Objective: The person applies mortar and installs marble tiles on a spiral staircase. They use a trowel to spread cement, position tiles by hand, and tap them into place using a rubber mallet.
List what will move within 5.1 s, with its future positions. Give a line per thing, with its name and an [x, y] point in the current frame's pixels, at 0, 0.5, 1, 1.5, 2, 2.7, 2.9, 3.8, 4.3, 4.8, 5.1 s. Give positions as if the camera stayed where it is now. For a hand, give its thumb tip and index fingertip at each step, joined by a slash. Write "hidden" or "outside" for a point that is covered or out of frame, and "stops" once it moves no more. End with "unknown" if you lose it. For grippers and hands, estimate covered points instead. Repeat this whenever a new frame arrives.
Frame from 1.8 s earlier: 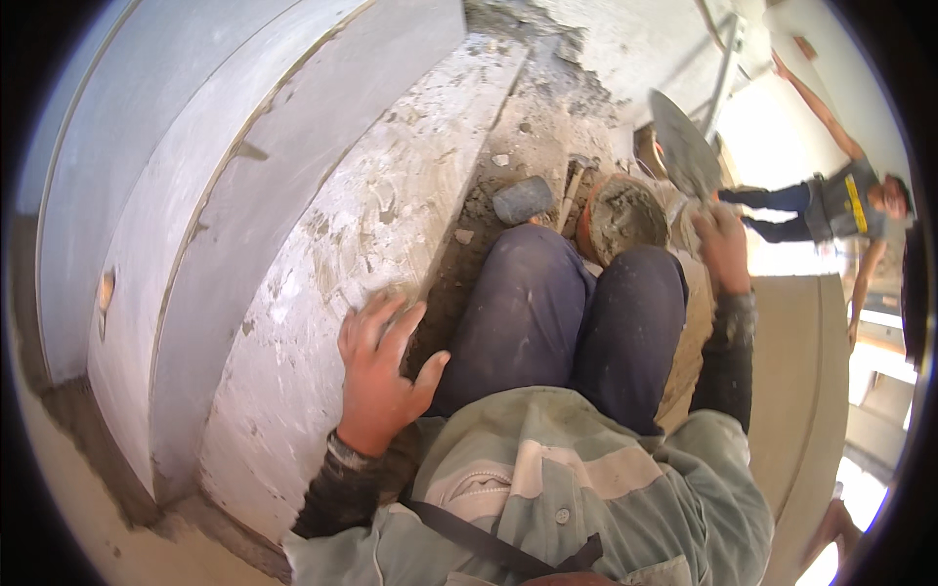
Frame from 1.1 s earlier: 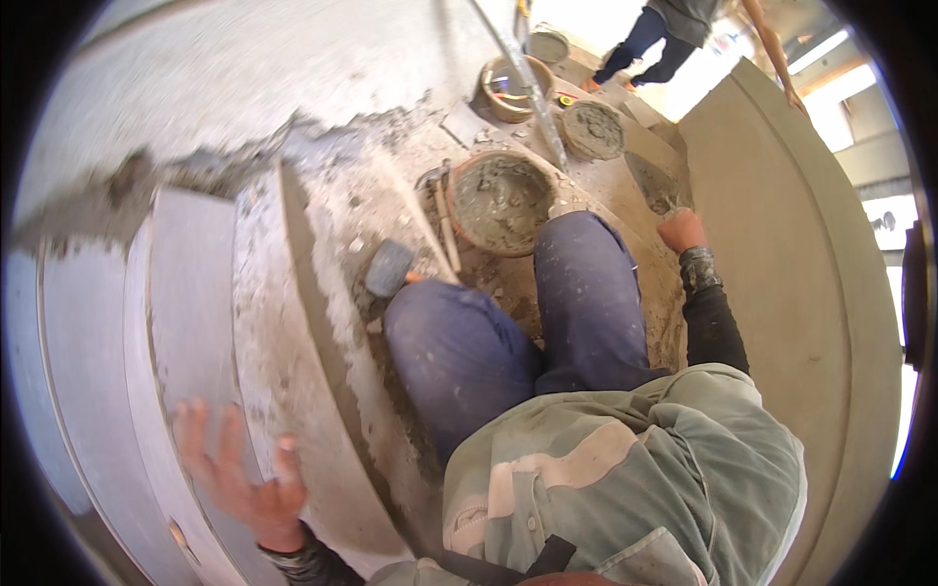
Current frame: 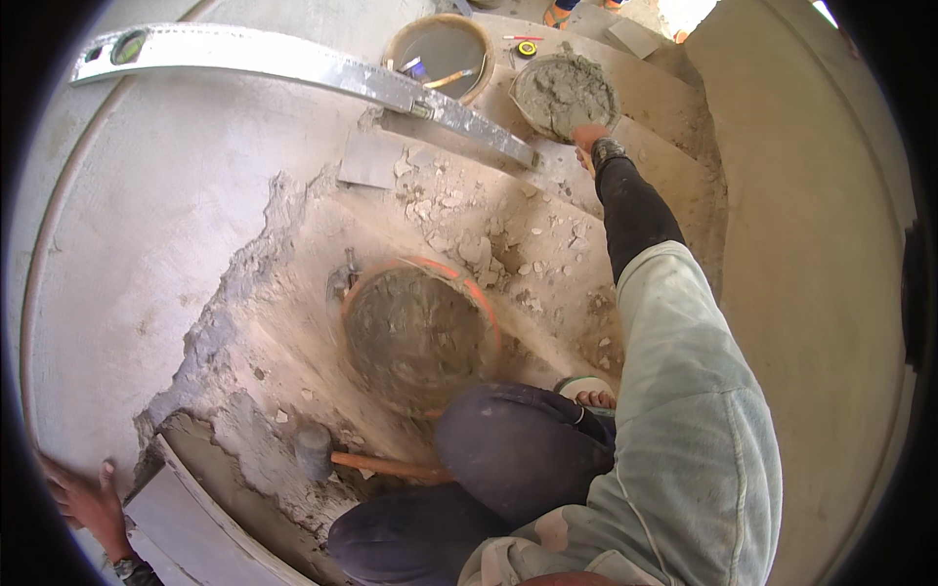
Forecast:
steel trowel with wooden handle: [572, 122] [585, 128] [410, 361] [215, 513] [265, 574] [210, 492] [206, 489] [204, 524] [210, 535] [198, 489] [188, 525]
right hand: [577, 133]/[576, 145] [598, 156]/[593, 151] [439, 405]/[414, 375] [245, 543]/[238, 515] outside/[281, 567] [235, 521]/[217, 490] [248, 518]/[236, 503] [239, 550]/[228, 524] [226, 556]/[228, 534] [233, 522]/[227, 502] [219, 548]/[210, 523]

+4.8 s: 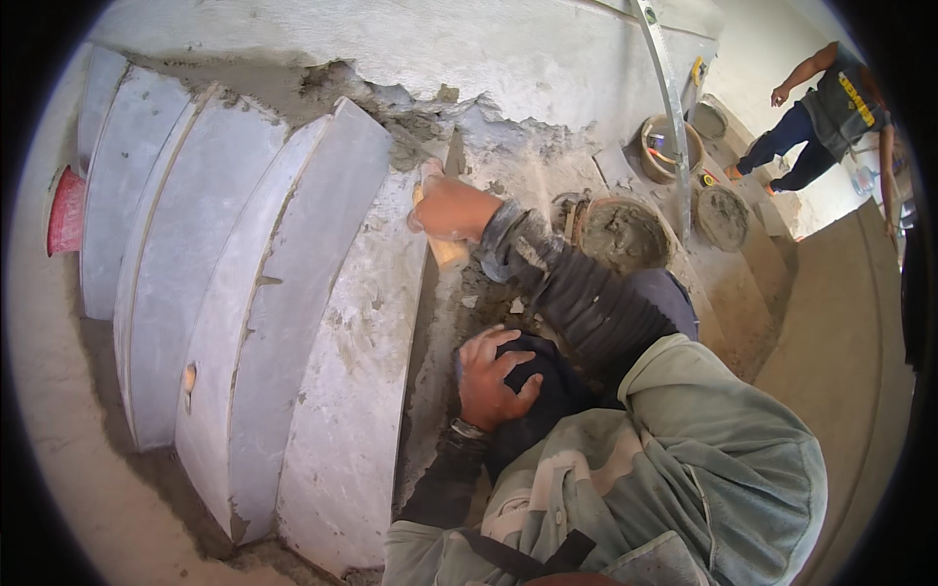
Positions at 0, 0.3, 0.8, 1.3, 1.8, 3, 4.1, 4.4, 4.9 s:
steel trowel with wooden handle: [432, 176] [471, 156] [449, 173] [416, 207] [435, 251] [451, 162] [455, 148] [466, 145] [486, 153]
right hand: [420, 225]/[423, 214] [479, 191]/[477, 179] [443, 181]/[442, 192] [401, 226]/[402, 226] [401, 290]/[440, 251] [455, 208]/[457, 180] [478, 186]/[475, 163] [480, 181]/[488, 174] [505, 185]/[503, 195]

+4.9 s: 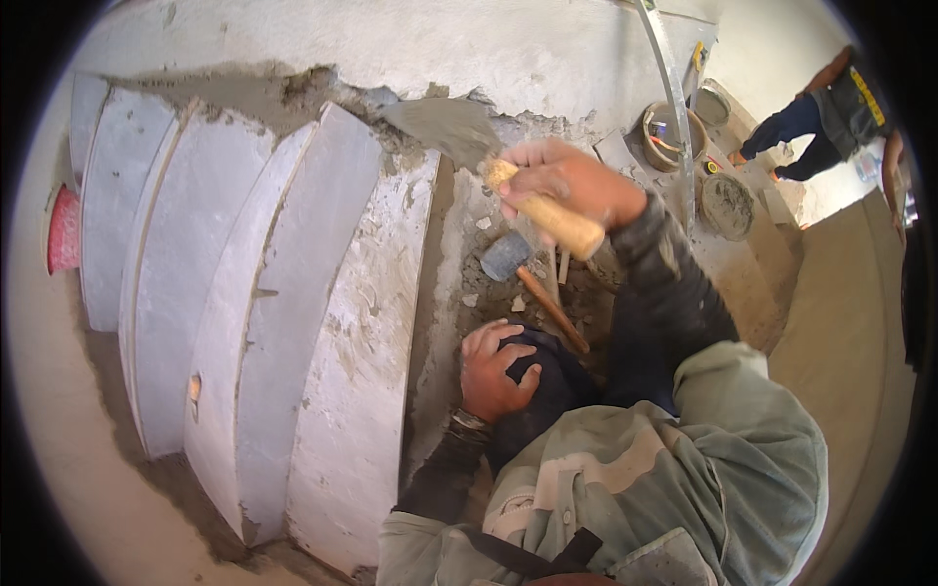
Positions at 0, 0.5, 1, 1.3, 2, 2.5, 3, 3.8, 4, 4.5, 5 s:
steel trowel with wooden handle: [481, 154] [424, 184] [424, 195] [391, 197] [445, 201] [412, 175] [476, 128] [365, 197] [388, 219] [538, 184] [573, 163]
right hand: [502, 188]/[500, 197] [423, 197]/[421, 212] [414, 236]/[413, 223] [346, 236]/[353, 230] [432, 245]/[440, 232] [405, 226]/[420, 217] [511, 176]/[504, 167] [351, 238]/[348, 235] [416, 263]/[390, 244] [414, 261]/[429, 209] [536, 238]/[549, 204]

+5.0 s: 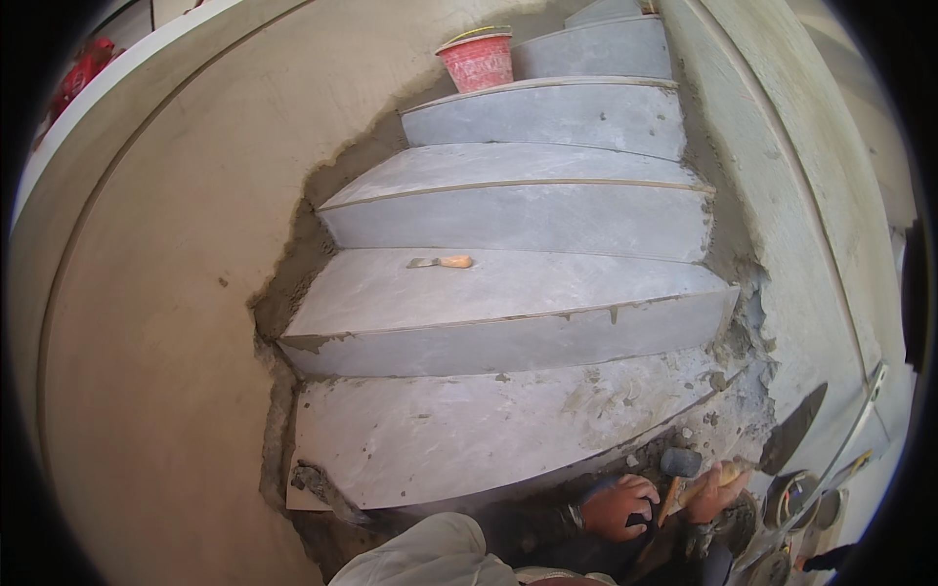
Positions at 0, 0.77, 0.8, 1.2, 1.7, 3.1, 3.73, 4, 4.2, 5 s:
steel trowel with wooden handle: [772, 447] [783, 468] [784, 464] [747, 364] [406, 351] [345, 376] [327, 349] [340, 371] [329, 364] [309, 369]
left hand: [640, 529]/[644, 518] [463, 381]/[427, 350] [447, 373]/[408, 348] [452, 338]/[402, 325] [485, 350]/[455, 323] [492, 340]/[455, 320] [488, 338]/[443, 321] stops
right hand: [718, 466]/[737, 456] [733, 489]/[740, 481] [734, 484]/[741, 475] [700, 427]/[715, 407] [429, 373]/[443, 356] [350, 385]/[365, 379] [334, 369]/[349, 363] [346, 383]/[361, 375] [335, 387]/[351, 382] [310, 386]/[316, 386]

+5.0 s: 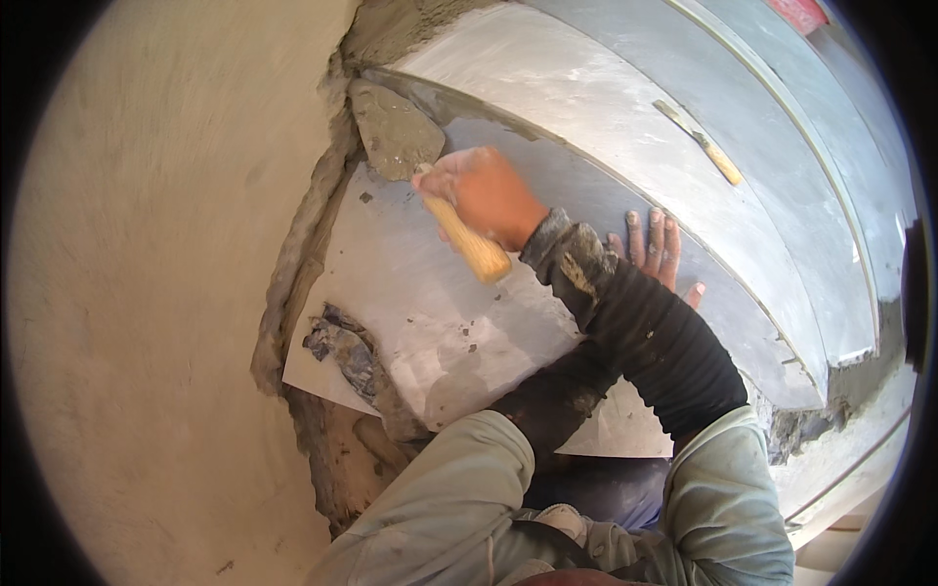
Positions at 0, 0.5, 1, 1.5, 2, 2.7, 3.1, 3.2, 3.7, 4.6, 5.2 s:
steel trowel with wooden handle: [415, 161] [731, 416] [696, 571] [663, 533] hidden hidden hidden hidden hidden hidden hidden
rubber mallet with wooden handle: [680, 471] [680, 471] [680, 471] [680, 471] [677, 465] [807, 413] [424, 331] [389, 312] [378, 242] [383, 186] [397, 166]
left hand: [686, 282]/[655, 214] [661, 263]/[629, 200] [644, 241]/[606, 182] [604, 255]/[591, 200] [547, 206]/[495, 171] [603, 198]/[501, 165] [599, 203]/[510, 168] [594, 214]/[521, 171] [609, 220]/[559, 169] [587, 213]/[554, 168] [578, 205]/[528, 154]
right hand: [409, 196]/[411, 195] [712, 494]/[720, 462] outside [651, 547]/[652, 547] [649, 459]/[652, 466] [778, 417]/[789, 404] [553, 318]/[582, 269] [492, 298]/[523, 243] [474, 212]/[503, 176] [455, 205]/[485, 173] [454, 193]/[492, 165]

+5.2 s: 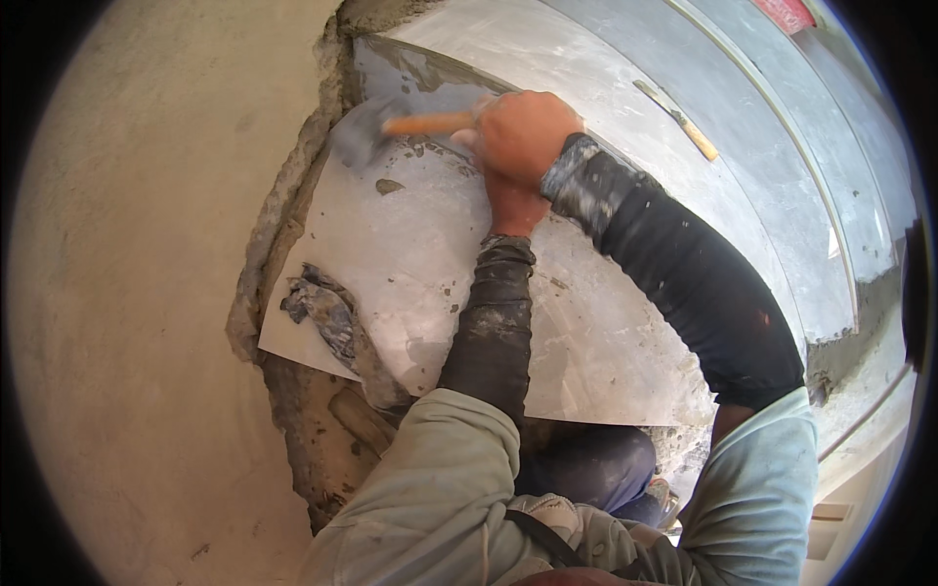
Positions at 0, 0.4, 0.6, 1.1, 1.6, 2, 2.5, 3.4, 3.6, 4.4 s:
rubber mallet with wooden handle: [393, 127] [487, 306] [684, 402] [702, 479] [639, 292] [630, 250] [648, 253] [706, 489] [717, 494] [672, 448]
left hand: [565, 179]/[518, 129] [564, 156]/[476, 117] [549, 149]/[472, 114] [571, 145]/[564, 110] [555, 120]/[553, 111] [555, 118]/[555, 109] [544, 114]/[546, 105] [598, 165]/[579, 112] [652, 240]/[610, 204] [632, 212]/[591, 227]
right hand: [449, 153]/[486, 131] [591, 343]/[638, 309] [691, 439]/[702, 433] [695, 509]/[698, 510] [679, 338]/[697, 325] [661, 300]/[676, 292] [675, 307]/[688, 299] [675, 518]/[660, 526] [677, 510]/[665, 511] [677, 411]/[699, 393]

